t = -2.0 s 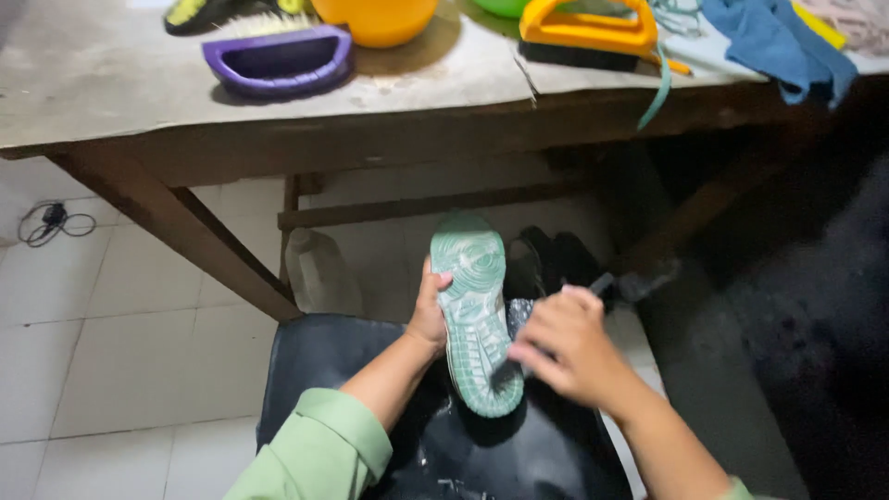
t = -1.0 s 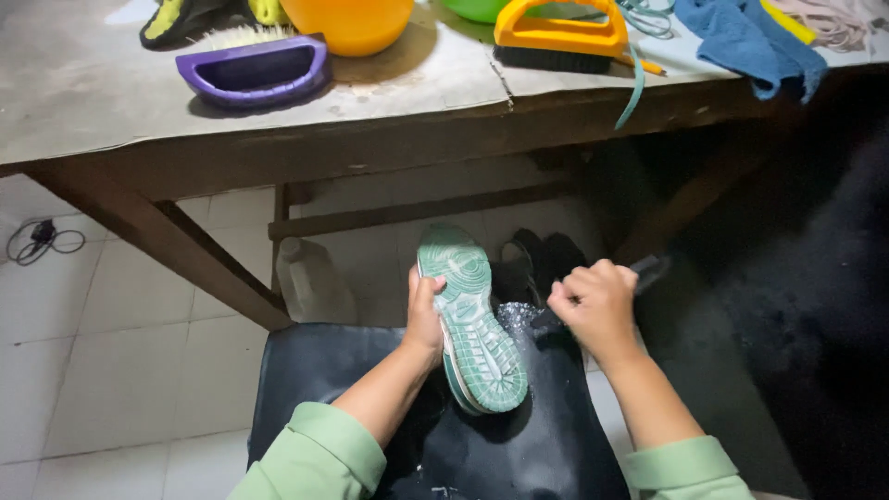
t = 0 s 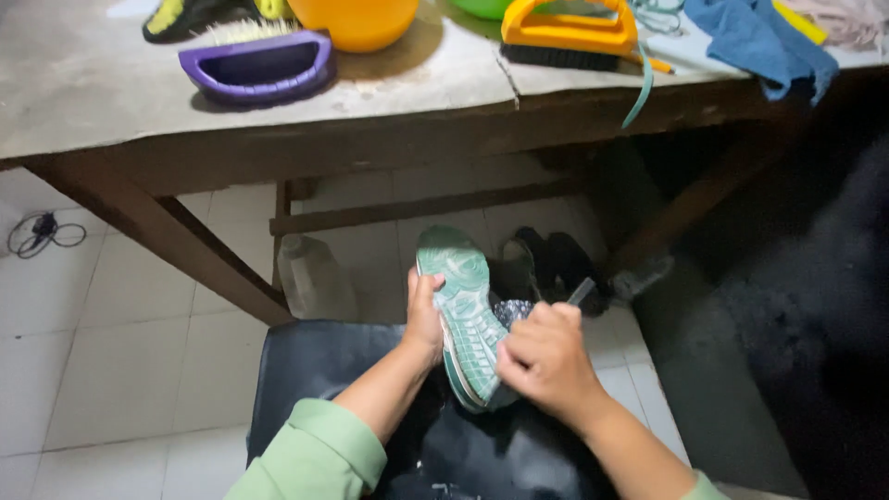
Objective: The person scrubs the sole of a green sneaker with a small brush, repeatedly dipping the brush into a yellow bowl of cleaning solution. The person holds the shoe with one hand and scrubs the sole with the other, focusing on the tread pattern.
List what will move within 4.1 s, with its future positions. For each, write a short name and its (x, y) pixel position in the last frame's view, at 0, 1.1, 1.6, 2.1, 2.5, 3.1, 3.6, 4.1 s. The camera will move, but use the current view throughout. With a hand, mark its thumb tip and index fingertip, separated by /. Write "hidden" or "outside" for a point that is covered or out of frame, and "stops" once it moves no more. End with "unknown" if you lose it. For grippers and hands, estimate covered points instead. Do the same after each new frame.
small black scrubbing brush: (542, 340) (557, 308) (569, 304) (517, 345) (549, 307) (551, 310) (548, 337) (564, 316)
left hand: (440, 279)/(436, 264) (445, 276)/(442, 278) (438, 279)/(438, 283) (449, 273)/(467, 278) (451, 275)/(470, 280) (452, 275)/(471, 279) (442, 275)/(467, 280) (459, 280)/(468, 267)
right hand: (518, 324)/(534, 350) (514, 308)/(529, 333) (531, 305)/(543, 323) (496, 327)/(513, 352) (517, 307)/(529, 331) (520, 309)/(531, 332) (513, 322)/(538, 345) (526, 307)/(546, 332)

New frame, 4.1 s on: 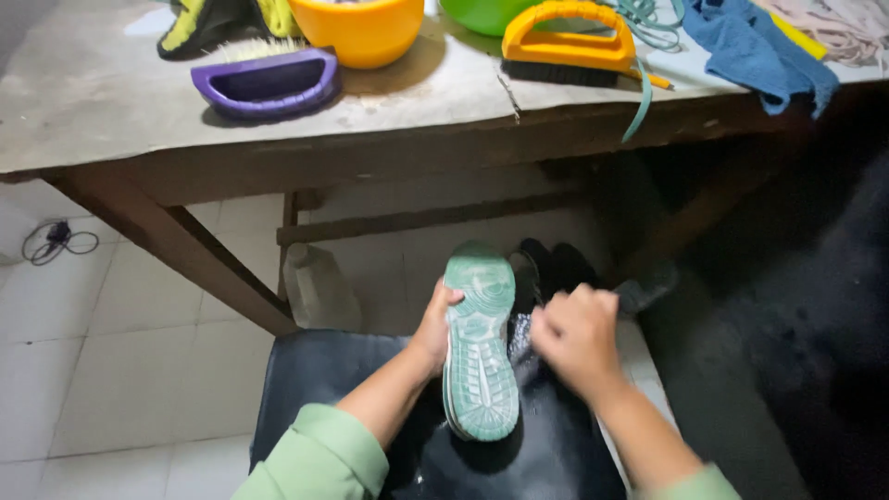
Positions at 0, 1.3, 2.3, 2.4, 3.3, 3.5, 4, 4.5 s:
small black scrubbing brush: (567, 331) (545, 345) (584, 321) (556, 332) (569, 326) (572, 326) (544, 359) (592, 330)
left hand: (462, 293)/(472, 280) (454, 314)/(442, 264) (454, 317)/(442, 265) (456, 315)/(443, 264) (458, 312)/(429, 267) stops
right hand: (528, 321)/(549, 347) (509, 326)/(535, 350) (537, 301)/(556, 326) (517, 314)/(539, 341) (530, 314)/(545, 341) (537, 314)/(550, 337) (518, 336)/(533, 360) (546, 315)/(564, 337)

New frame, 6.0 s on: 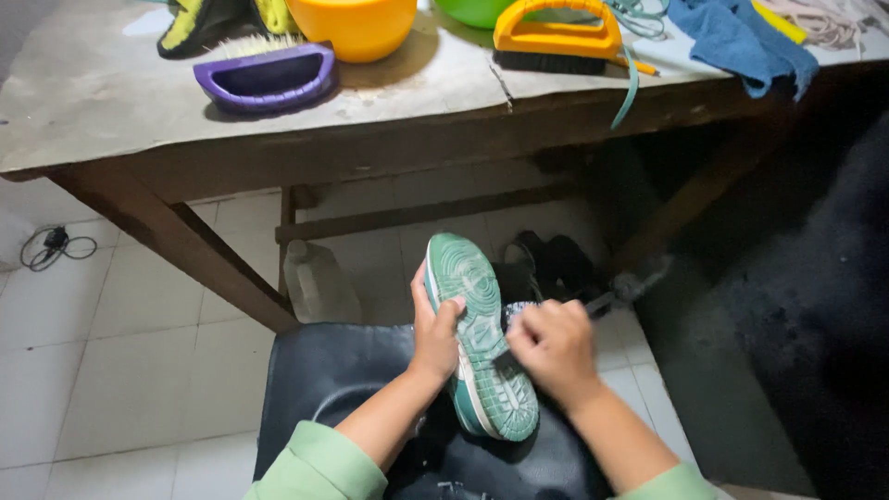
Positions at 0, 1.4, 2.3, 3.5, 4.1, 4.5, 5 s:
green and white sneaker: (479, 337) (468, 347) (425, 309) (414, 296) (462, 337) (472, 349) (467, 341)
small black scrubbing brush: (550, 333) (562, 304) (455, 46) outside (538, 360) (586, 341) (533, 360)
left hand: (459, 303)/(433, 263) (441, 316)/(436, 266) (368, 261)/(412, 247) (355, 249)/(404, 240) (436, 322)/(411, 272) (443, 324)/(423, 273) (437, 314)/(424, 274)
right hand: (520, 320)/(536, 343) (526, 295)/(537, 319) (428, 80)/(385, 71) outside (497, 364)/(516, 364) (530, 349)/(549, 353) (500, 362)/(518, 369)

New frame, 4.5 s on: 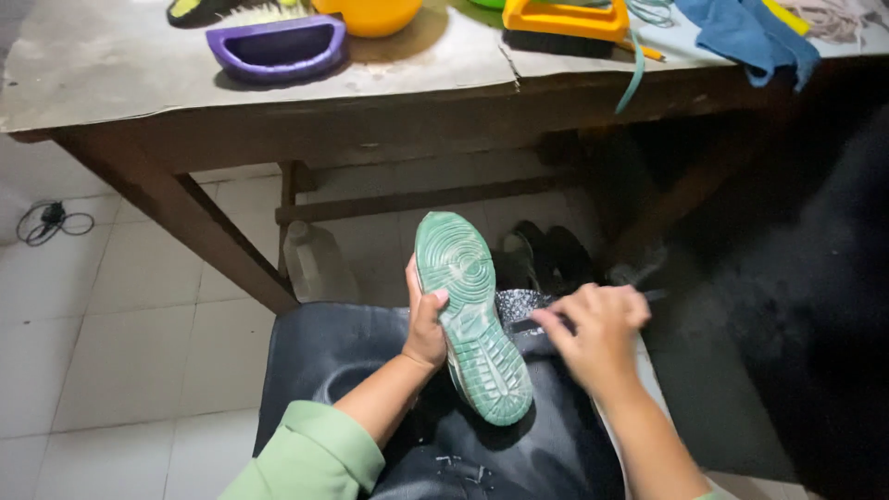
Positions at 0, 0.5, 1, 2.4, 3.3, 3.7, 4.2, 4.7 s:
small black scrubbing brush: (583, 312) (531, 329) (575, 304) (553, 299) (528, 320) (569, 298) (524, 328) (555, 297)
left hand: (445, 293)/(426, 244) (439, 284)/(426, 245) (436, 287)/(421, 250) (456, 289)/(452, 242) (453, 285)/(442, 243) (446, 281)/(434, 249) (445, 280)/(432, 256) (443, 278)/(430, 255)
right hand: (528, 318)/(547, 323) (499, 330)/(516, 338) (516, 318)/(533, 325) (508, 307)/(524, 312) (494, 324)/(515, 331) (522, 307)/(535, 315) (500, 324)/(513, 338) (508, 312)/(530, 323)

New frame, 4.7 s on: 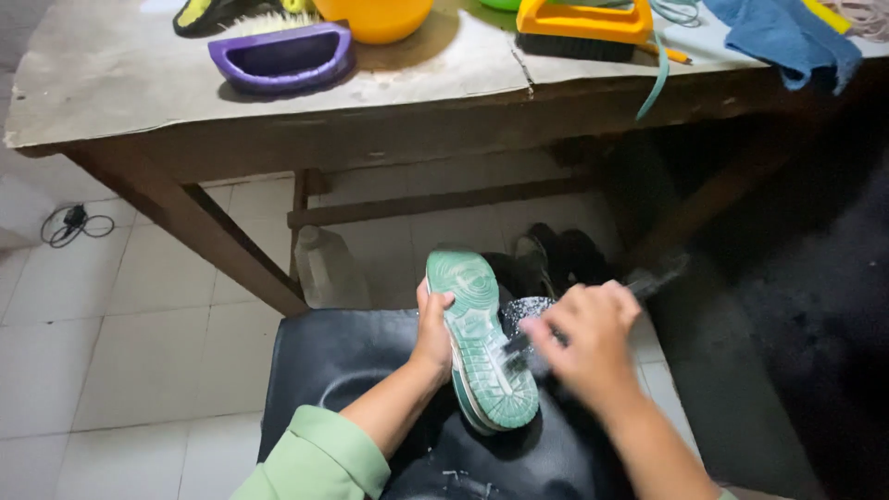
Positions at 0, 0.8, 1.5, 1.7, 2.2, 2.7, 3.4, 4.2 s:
small black scrubbing brush: (569, 317) (572, 313) (586, 302) (578, 307) (533, 359) (571, 318) (525, 355) (541, 331)
left hand: (452, 294)/(439, 269) (461, 300)/(457, 262) (467, 303)/(448, 262) (469, 305)/(448, 265) (452, 297)/(450, 273) (448, 297)/(457, 292) (449, 297)/(482, 301) (457, 295)/(485, 302)
right hand: (521, 332)/(543, 343) (523, 326)/(545, 334) (535, 307)/(554, 320) (528, 315)/(546, 324) (509, 351)/(532, 359) (522, 338)/(545, 346) (501, 356)/(519, 363) (490, 354)/(514, 356)

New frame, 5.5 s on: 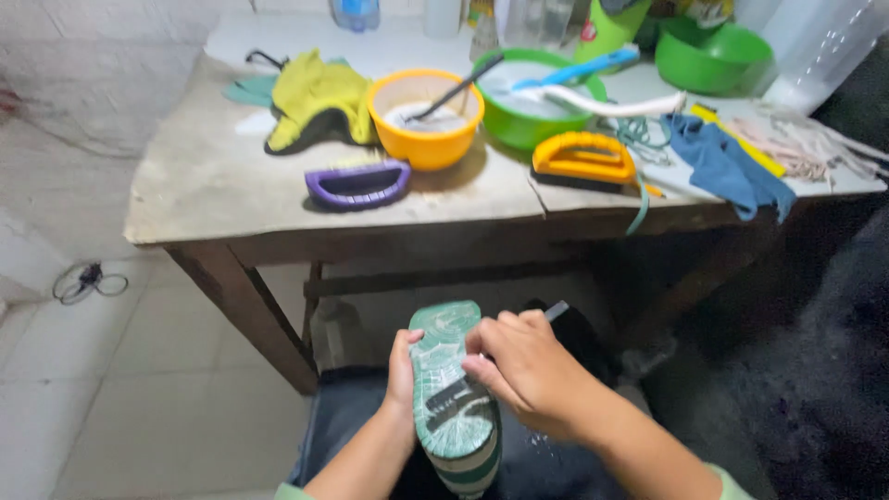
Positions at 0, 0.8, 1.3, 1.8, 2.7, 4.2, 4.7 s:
green and white sneaker: (454, 392) (439, 331) (429, 334) (439, 376) (497, 459) (500, 456) (508, 446)
small black scrubbing brush: (489, 362) (446, 124) (461, 93) (484, 260) (518, 481) (586, 403) (599, 410)
left hand: (423, 334)/(452, 327) (382, 239)/(408, 238) (397, 232)/(433, 233) (419, 309)/(458, 315) (512, 406)/(523, 398) (530, 392)/(547, 418) outside/(466, 406)
right hand: (465, 360)/(478, 357) (437, 100)/(433, 100) (450, 82)/(453, 82) (465, 259)/(466, 253) (497, 457)/(515, 473) (569, 393)/(580, 414) (585, 398)/(594, 417)

